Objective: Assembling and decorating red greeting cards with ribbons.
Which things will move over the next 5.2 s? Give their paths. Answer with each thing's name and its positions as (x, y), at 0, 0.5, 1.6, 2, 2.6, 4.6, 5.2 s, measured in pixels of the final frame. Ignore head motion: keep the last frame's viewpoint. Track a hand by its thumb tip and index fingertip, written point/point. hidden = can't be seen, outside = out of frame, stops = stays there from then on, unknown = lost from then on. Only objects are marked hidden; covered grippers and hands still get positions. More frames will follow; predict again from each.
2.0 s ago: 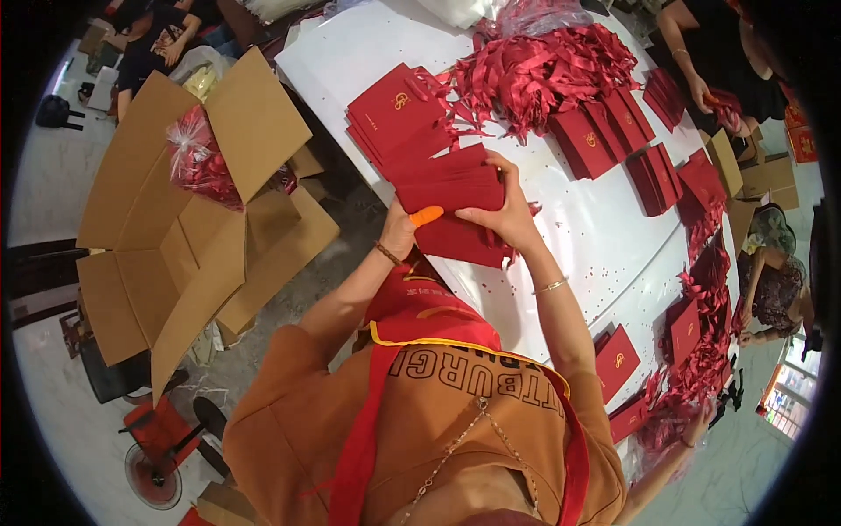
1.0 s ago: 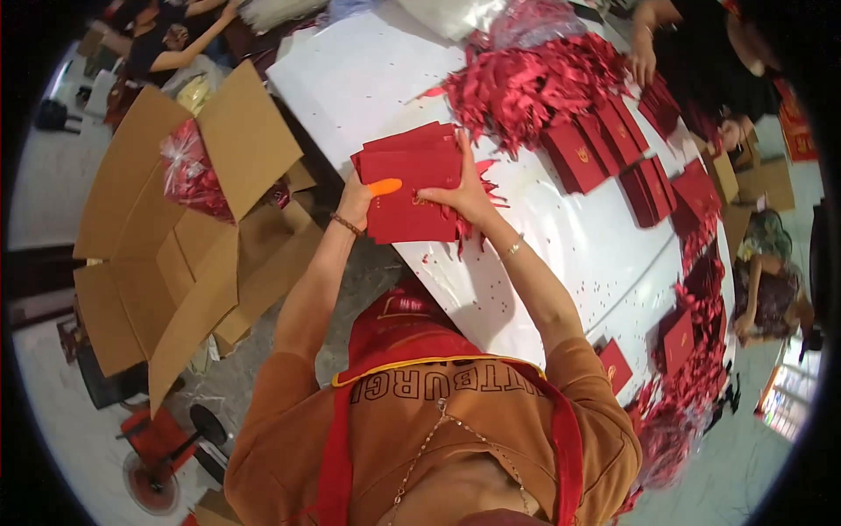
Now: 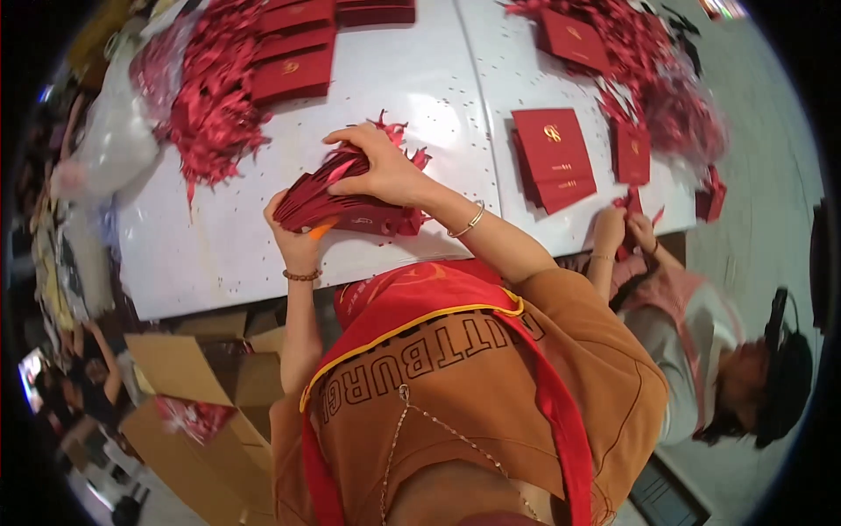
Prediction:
stack of red cards with ribbons: (348, 197) (362, 171) (365, 173) (371, 172) (388, 186) (369, 161) (381, 217)
left hand: (339, 217)/(286, 189) (350, 193)/(302, 159) (312, 165)/(304, 147) (314, 163)/(322, 149) (365, 196)/(354, 159) (354, 171)/(330, 144) (365, 210)/(367, 188)
right hand: (337, 195)/(329, 147) (384, 105)/(379, 114) (391, 194)/(366, 131) (398, 205)/(388, 111) (397, 200)/(384, 149) (417, 129)/(416, 112) (424, 154)/(409, 146)

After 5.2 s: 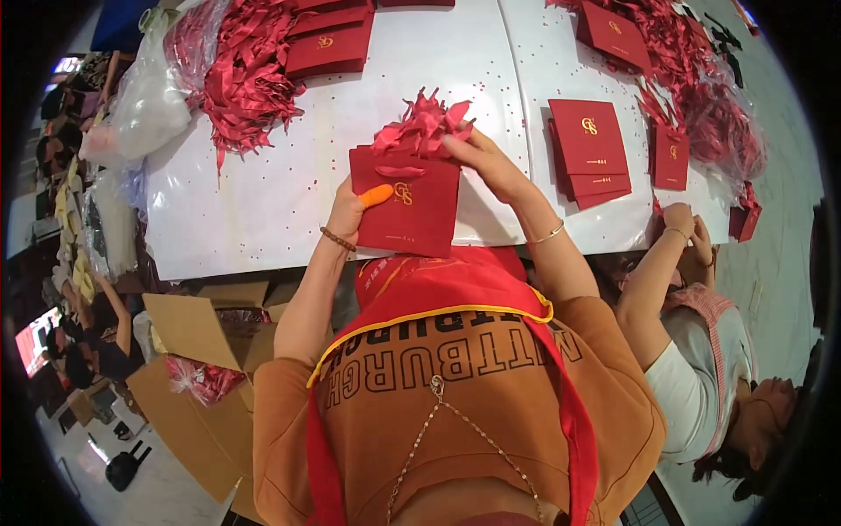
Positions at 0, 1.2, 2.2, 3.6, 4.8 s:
stack of red cards with ribbons: (405, 195) (421, 215) (416, 216) (393, 157) (361, 157)
left hand: (389, 186)/(393, 165) (384, 202)/(411, 189) (379, 210)/(392, 186) (385, 184)/(373, 143) (353, 146)/(318, 116)
right hand: (451, 133)/(438, 126) (456, 227)/(428, 164) (466, 118)/(469, 129) (419, 167)/(409, 153) (369, 134)/(351, 118)

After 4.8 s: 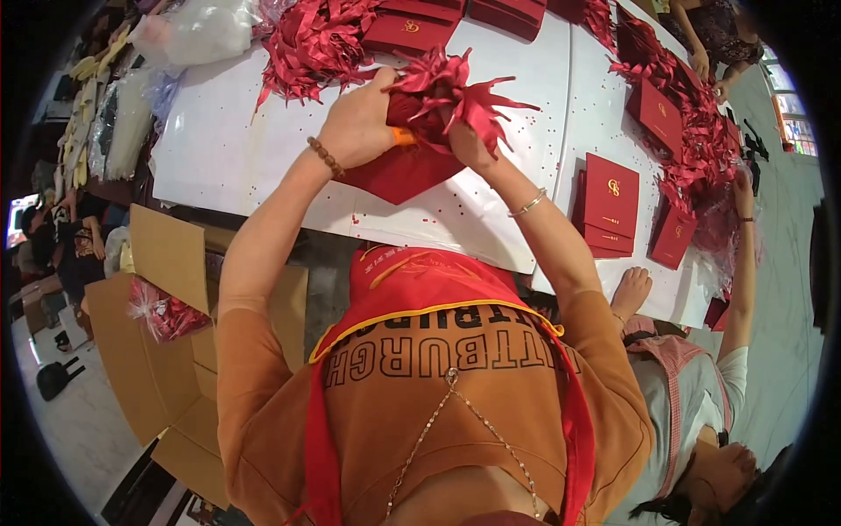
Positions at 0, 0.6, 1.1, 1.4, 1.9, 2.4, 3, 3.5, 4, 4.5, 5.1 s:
stack of red cards with ribbons: (414, 142) (391, 137) (400, 132) (403, 139) (394, 152) (393, 148) (397, 155) (402, 139) (422, 147) stops
left hand: (414, 129)/(392, 90) (406, 136)/(417, 117) (408, 141)/(417, 113) (407, 139)/(421, 113) (416, 158)/(417, 104) (342, 118)/(338, 78) (304, 126)/(356, 106) (321, 93)/(371, 95) (416, 163)/(415, 110) (414, 165)/(423, 118) (410, 158)/(399, 117)
right hand: (428, 125)/(415, 105) (435, 91)/(424, 92) (448, 86)/(440, 88) (475, 89)/(497, 85) (410, 163)/(435, 77) (412, 168)/(422, 93) (414, 173)/(436, 99) (418, 157)/(434, 114) (417, 165)/(431, 122) (418, 163)/(430, 124) (438, 191)/(459, 171)

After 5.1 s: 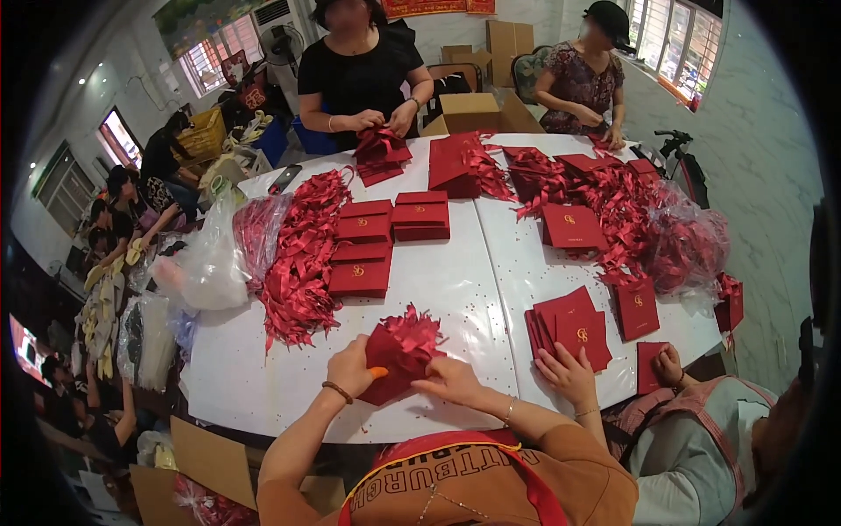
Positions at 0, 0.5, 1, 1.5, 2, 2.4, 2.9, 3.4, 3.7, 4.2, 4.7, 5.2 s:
stack of red cards with ribbons: (396, 360) (401, 391) (400, 394) (402, 397) (406, 401) (406, 402) (402, 404) (400, 402) (404, 394) (416, 400) (413, 391) (419, 375)
left hand: (387, 373)/(369, 346) (394, 392)/(375, 369) (393, 390)/(393, 374) (393, 392)/(389, 371) (397, 397)/(394, 375) (395, 400)/(391, 375) (392, 402)/(393, 384) (388, 404)/(389, 380) (394, 397)/(391, 372) (406, 401)/(401, 372) (406, 399)/(391, 364) (415, 395)/(399, 371)
right hand: (416, 390)/(429, 370) (428, 400)/(431, 369) (455, 327)/(451, 313) (449, 354)/(438, 372) (418, 368)/(431, 344) (453, 294)/(457, 302) (446, 384)/(434, 370) (571, 301)/(613, 289) (502, 339)/(506, 325) (451, 357)/(434, 370) (429, 402)/(425, 377) (446, 391)/(451, 383)

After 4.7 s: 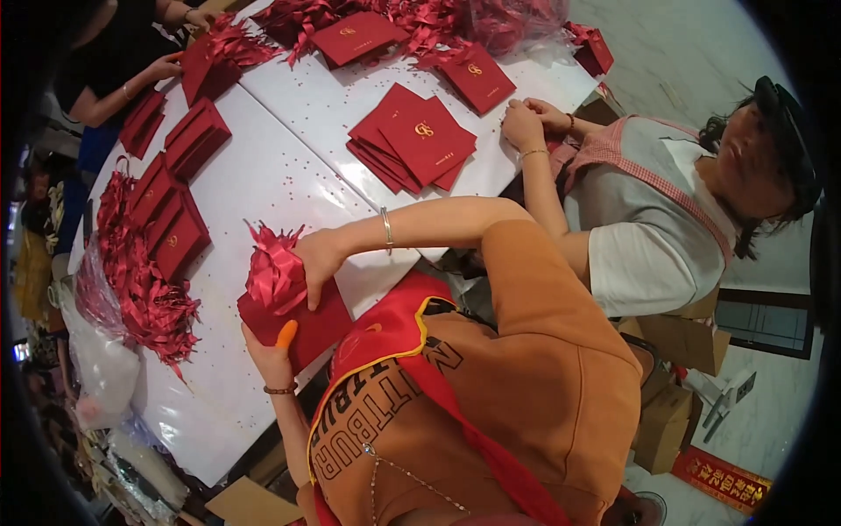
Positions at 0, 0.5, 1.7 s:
stack of red cards with ribbons: (293, 310) (289, 289) (318, 289)
left hand: (293, 323)/(257, 301) (303, 309)/(272, 298) (319, 305)/(286, 294)
right hand: (312, 309)/(294, 287) (321, 284)/(320, 273) (347, 293)/(328, 268)

